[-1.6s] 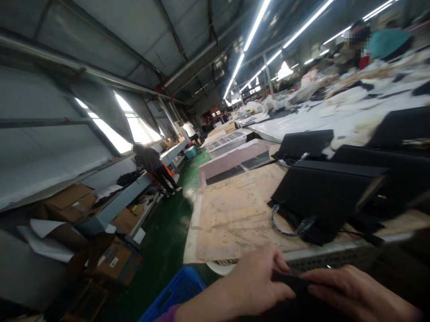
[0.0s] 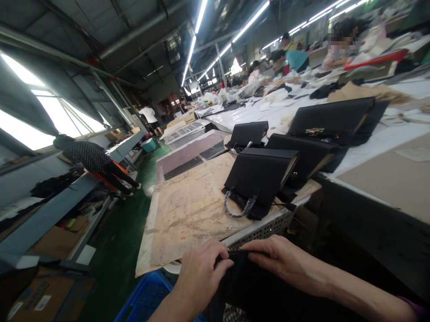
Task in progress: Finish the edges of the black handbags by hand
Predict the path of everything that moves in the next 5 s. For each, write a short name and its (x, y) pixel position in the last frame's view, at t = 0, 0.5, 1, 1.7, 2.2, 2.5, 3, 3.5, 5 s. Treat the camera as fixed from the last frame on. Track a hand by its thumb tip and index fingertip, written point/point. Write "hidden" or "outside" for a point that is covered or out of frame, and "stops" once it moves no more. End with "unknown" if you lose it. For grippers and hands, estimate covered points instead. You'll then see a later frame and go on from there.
black handbag: (254, 289) (258, 290) (260, 293) (251, 294) (247, 296) (248, 295) (256, 303) (263, 307) (268, 297)
left hand: (227, 261)/(226, 263) (227, 258)/(228, 266) (226, 260)/(225, 268) (228, 262)/(222, 258) (216, 275)/(218, 277) (215, 269)/(219, 278) (221, 275)/(220, 282) (229, 285)/(228, 290) (223, 276)/(222, 274)

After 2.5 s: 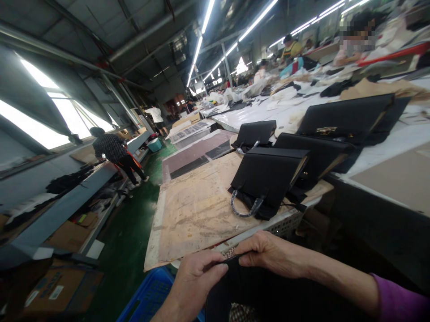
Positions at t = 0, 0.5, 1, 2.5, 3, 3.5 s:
black handbag: (259, 293) (267, 301) (275, 305) (279, 297) (284, 295) (297, 303)
left hand: (225, 266)/(228, 276) (231, 272)/(229, 280) (239, 283)/(238, 287) (233, 273)/(231, 271) (245, 267)/(246, 272) (245, 262)/(248, 267)
right hand: (241, 267)/(225, 266) (239, 279)/(232, 272) (246, 278)/(241, 270) unknown

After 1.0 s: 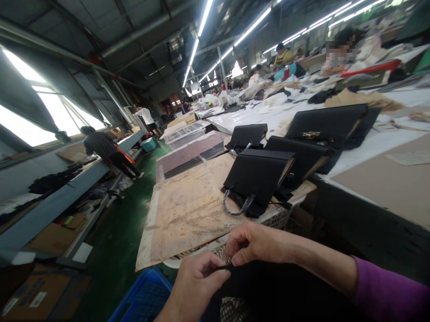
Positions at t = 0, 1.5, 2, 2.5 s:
black handbag: (259, 292) (263, 284) (267, 282) (278, 288)
left hand: (227, 274)/(226, 278) (222, 265)/(221, 264) (233, 259)/(234, 264) (233, 254)/(236, 259)

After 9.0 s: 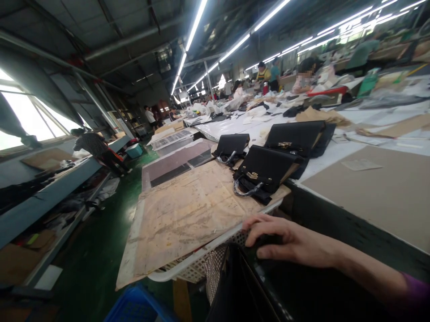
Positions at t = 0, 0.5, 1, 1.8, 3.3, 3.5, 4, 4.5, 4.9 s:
black handbag: (239, 288) (213, 298) (190, 318) outside (203, 303) (203, 303) (203, 299) (212, 296) (213, 297)
right hand: (259, 257)/(250, 252) (220, 276)/(220, 268) (201, 255)/(212, 260) (202, 252)/(217, 258) (209, 259)/(217, 267) (207, 261)/(216, 268) (208, 262)/(216, 270) (214, 264)/(220, 269) (219, 264)/(222, 269)

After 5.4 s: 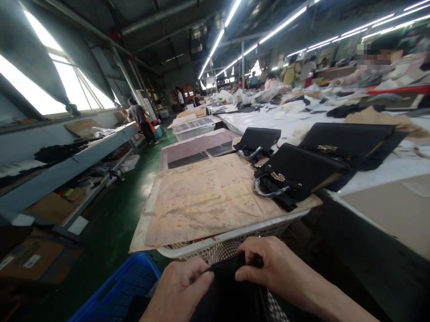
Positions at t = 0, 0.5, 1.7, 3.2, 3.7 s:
black handbag: (228, 292) (233, 303) (231, 305) (215, 298) (217, 302)
left hand: (214, 272)/(213, 290) (216, 285)/(215, 302) (217, 287)/(218, 303) (200, 279)/(208, 280) (212, 272)/(208, 276)
right hand: (238, 272)/(247, 269) (239, 278)/(243, 282) (236, 286)/(240, 285) (218, 266)/(212, 276) (220, 268)/(215, 277)

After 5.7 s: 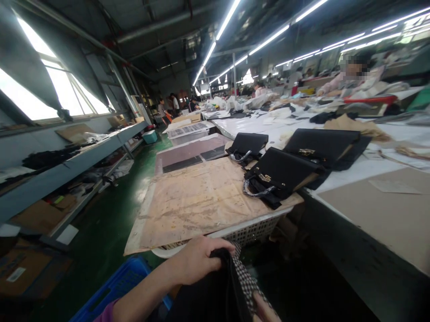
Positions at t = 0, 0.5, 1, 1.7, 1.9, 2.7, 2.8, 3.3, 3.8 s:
black handbag: (212, 291) (251, 304) (260, 300) (263, 291) (271, 290) (282, 294) (282, 295) (281, 297) (288, 302)
left hand: (222, 266)/(239, 259) (235, 284)/(240, 268) (240, 271)/(249, 272) (241, 261)/(252, 253) (259, 271)/(272, 257) (290, 284)/(290, 277) (290, 285)/(290, 278) (283, 281)/(284, 277) (291, 284)/(286, 280)

